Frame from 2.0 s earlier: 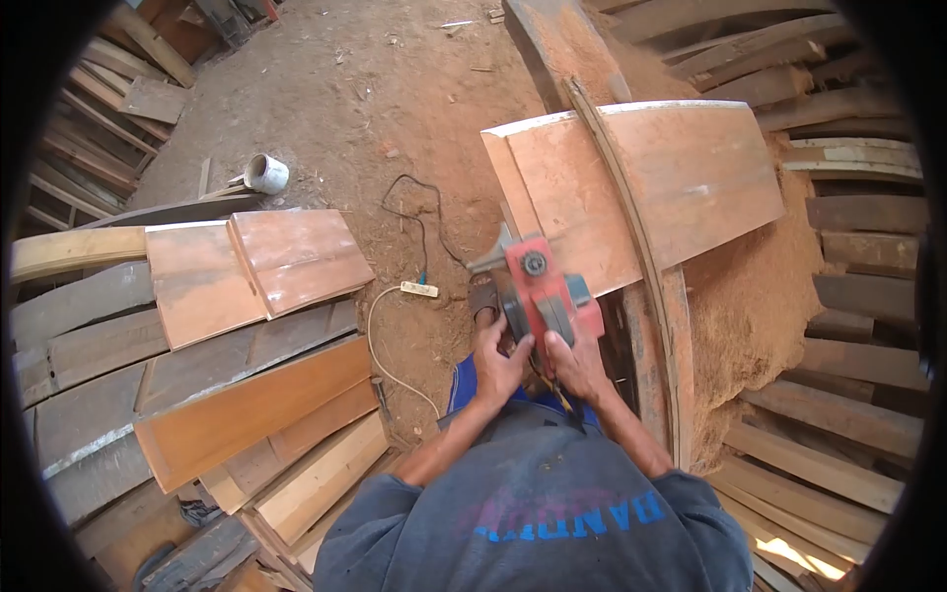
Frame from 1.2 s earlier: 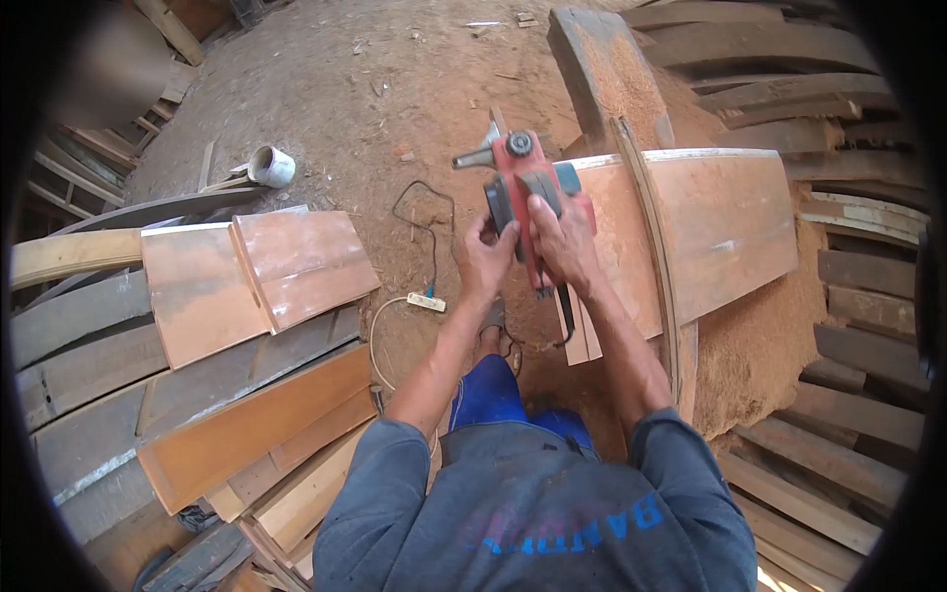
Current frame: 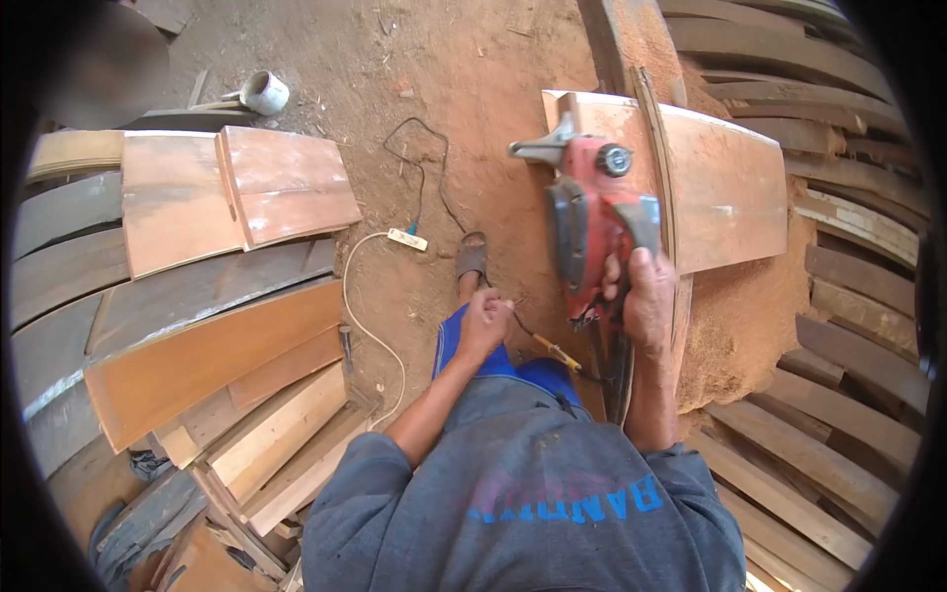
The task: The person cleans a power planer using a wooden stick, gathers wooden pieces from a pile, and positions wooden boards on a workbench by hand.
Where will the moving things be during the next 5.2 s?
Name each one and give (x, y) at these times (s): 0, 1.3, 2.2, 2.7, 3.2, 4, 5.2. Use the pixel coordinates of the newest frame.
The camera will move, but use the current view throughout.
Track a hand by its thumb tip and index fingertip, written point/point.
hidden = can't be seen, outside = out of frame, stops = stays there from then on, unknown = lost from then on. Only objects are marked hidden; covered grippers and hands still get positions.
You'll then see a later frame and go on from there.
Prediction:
red electric hand planer: (596, 215) (569, 177) (567, 161) (577, 281) (575, 251) (582, 79) (581, 294)
left hand: (509, 303)/(497, 292) (547, 195)/(538, 187) (545, 171)/(536, 169) (556, 313)/(543, 285) (550, 283)/(536, 257) (514, 151)/(521, 155) (561, 328)/(530, 289)
right hand: (636, 245)/(621, 241) (575, 184)/(567, 196) (570, 162)/(568, 165) (581, 317)/(576, 310) (577, 284)/(572, 282) (661, 81)/(621, 89) (588, 332)/(578, 329)

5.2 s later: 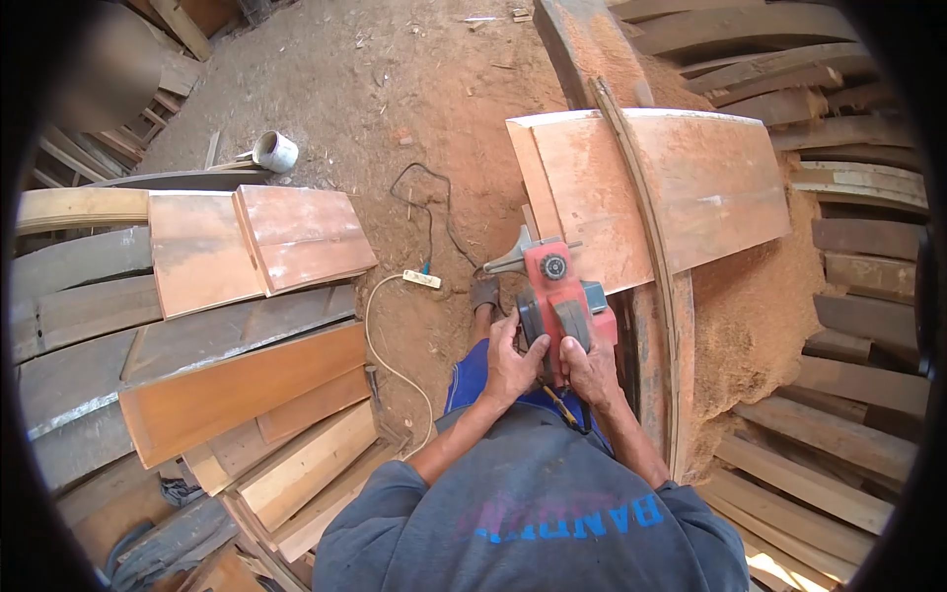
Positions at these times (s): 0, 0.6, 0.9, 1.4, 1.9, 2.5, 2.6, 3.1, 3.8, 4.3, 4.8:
red electric hand planer: (561, 303) (539, 214) (516, 147) (479, 201) (557, 373) (527, 350) (518, 344) (502, 299) (535, 324) (566, 306) (542, 218)
left hand: (548, 339)/(517, 306) (524, 249)/(502, 227) (501, 172)/(486, 161) (420, 148)/(396, 140) (554, 248)/(551, 254) (565, 276)/(558, 281) (564, 276)/(556, 283) (564, 280)/(556, 284) (514, 360)/(485, 331) (548, 337)/(535, 307) (526, 254)/(514, 233)
right hand: (564, 336)/(561, 336) (536, 243)/(541, 246) (512, 147)/(522, 166) (473, 240)/(483, 232) (531, 384)/(543, 370) (536, 369)/(539, 375) (528, 363)/(535, 366) (509, 338)/(520, 341) (536, 354)/(534, 344) (561, 341)/(564, 329) (538, 243)/(547, 251)

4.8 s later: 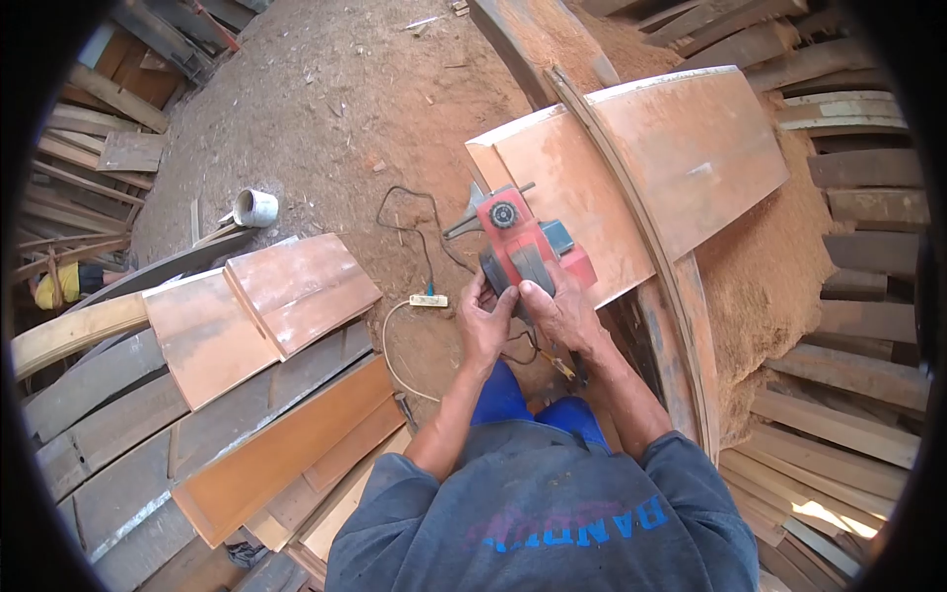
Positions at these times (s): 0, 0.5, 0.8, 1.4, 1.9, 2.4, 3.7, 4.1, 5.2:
red electric hand planer: (522, 252) (459, 140) (456, 234) (582, 387) (578, 353) (543, 303) (525, 338) stops
left hand: (515, 287)/(499, 265) (453, 178)/(449, 166) (457, 280)/(431, 264) (543, 288)/(531, 285) (564, 292)/(553, 309) (565, 298)/(559, 307) (489, 427)/(481, 429) (408, 537)/(415, 536) (325, 571)/(337, 575)
right hand: (521, 285)/(535, 282) (453, 155)/(469, 164) (454, 273)/(468, 255) (570, 405)/(577, 376) (566, 362)/(571, 358) (544, 313)/(552, 309) (561, 413)/(567, 422) (555, 401)/(556, 402) (515, 444)/(519, 441)

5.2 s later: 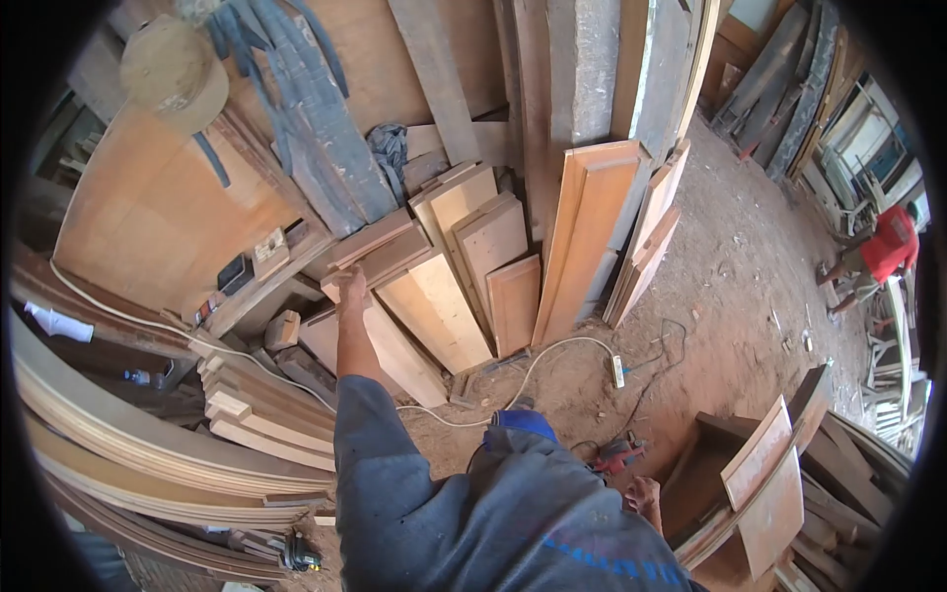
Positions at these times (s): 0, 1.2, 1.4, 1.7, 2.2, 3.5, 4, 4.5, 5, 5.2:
small grooved wooden block: (379, 256) (594, 334) (624, 370) (687, 424) (703, 483) (762, 454) (761, 453) (735, 427) (725, 441) (728, 445)
left hand: (358, 267)/(336, 278) (552, 342)/(552, 314) (593, 382)/(614, 373) (650, 430)/(684, 413) (715, 470)/(714, 489) (762, 418)/(756, 429) (767, 429)/(760, 434) (748, 415)/(745, 425) (736, 439)/(725, 429) (737, 443)/(729, 429)
right hand: (634, 479)/(629, 480) (631, 374)/(608, 364) (672, 380)/(650, 361) (728, 443)/(723, 419) (735, 488)/(728, 480) (775, 465)/(759, 451) (775, 463)/(760, 450) (772, 469)/(768, 468) (760, 481)/(766, 492) (760, 481)/(767, 493)

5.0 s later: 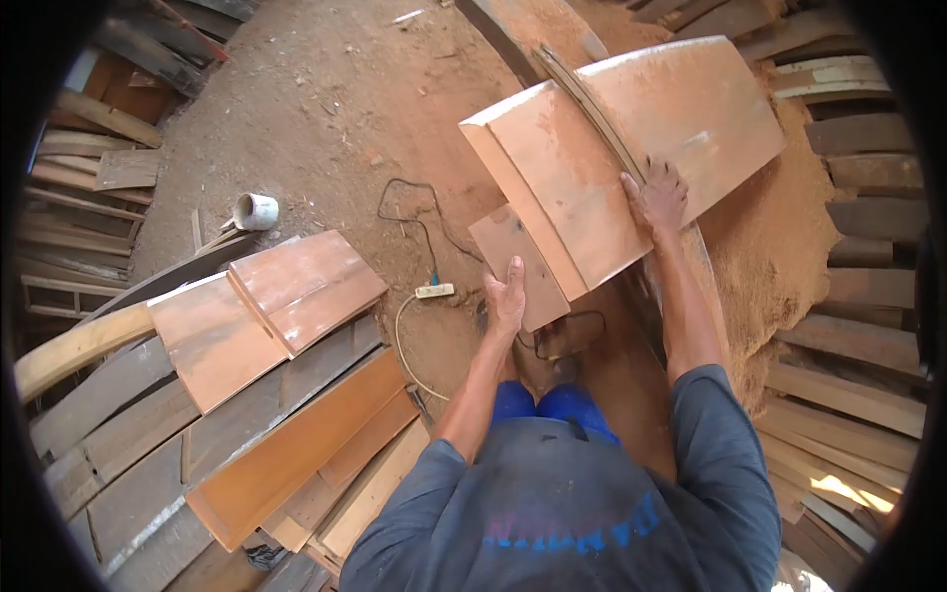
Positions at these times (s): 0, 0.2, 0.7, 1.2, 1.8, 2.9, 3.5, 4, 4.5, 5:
small grooved wooden block: (518, 269) (524, 273) (511, 273) (489, 216) (513, 256) (653, 383) (702, 467) (712, 466) (717, 474) (722, 470)
left hand: (516, 263)/(499, 258) (524, 263)/(501, 253) (514, 251)/(493, 246) (483, 189)/(470, 190) (515, 233)/(496, 232) (612, 333)/(603, 331) (527, 231)/(525, 236) (528, 230)/(528, 239) (555, 254)/(552, 264) (484, 351)/(517, 327)
right hand: (623, 181)/(651, 159) (624, 178)/(653, 156) (625, 177)/(654, 156) (623, 178)/(653, 157) (624, 178)/(653, 157) (667, 408)/(648, 403) (707, 473)/(699, 481) (722, 477)/(709, 480) (705, 460)/(710, 461) (577, 408)/(574, 396)

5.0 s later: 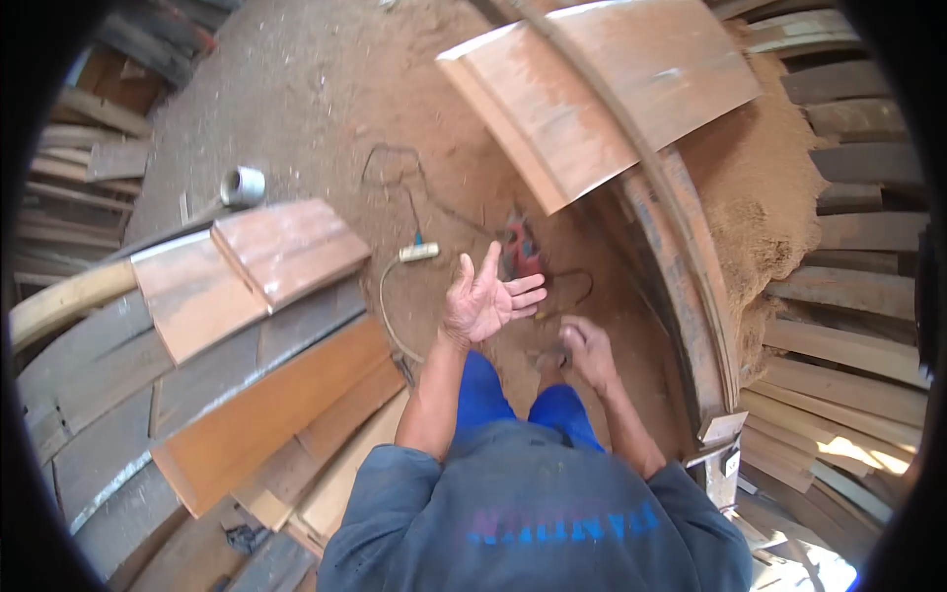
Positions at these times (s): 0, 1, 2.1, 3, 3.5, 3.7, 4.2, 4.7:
red electric hand planer: (522, 255) (522, 255) (522, 256) (549, 253) (558, 222) (557, 223) (558, 223) (586, 167)
left hand: (462, 256)/(498, 242) (475, 352)/(465, 337) (466, 383)/(450, 374) (545, 297)/(519, 273) (551, 271)/(521, 249) (553, 266)/(529, 244) (503, 281)/(520, 287) (571, 288)/(588, 304)
right hand: (568, 334)/(564, 324) (533, 302)/(537, 311) (512, 266)/(522, 262) (567, 284)/(566, 281) (580, 244)/(575, 253) (575, 246)/(573, 254) (577, 233)/(573, 241) (638, 210)/(618, 182)

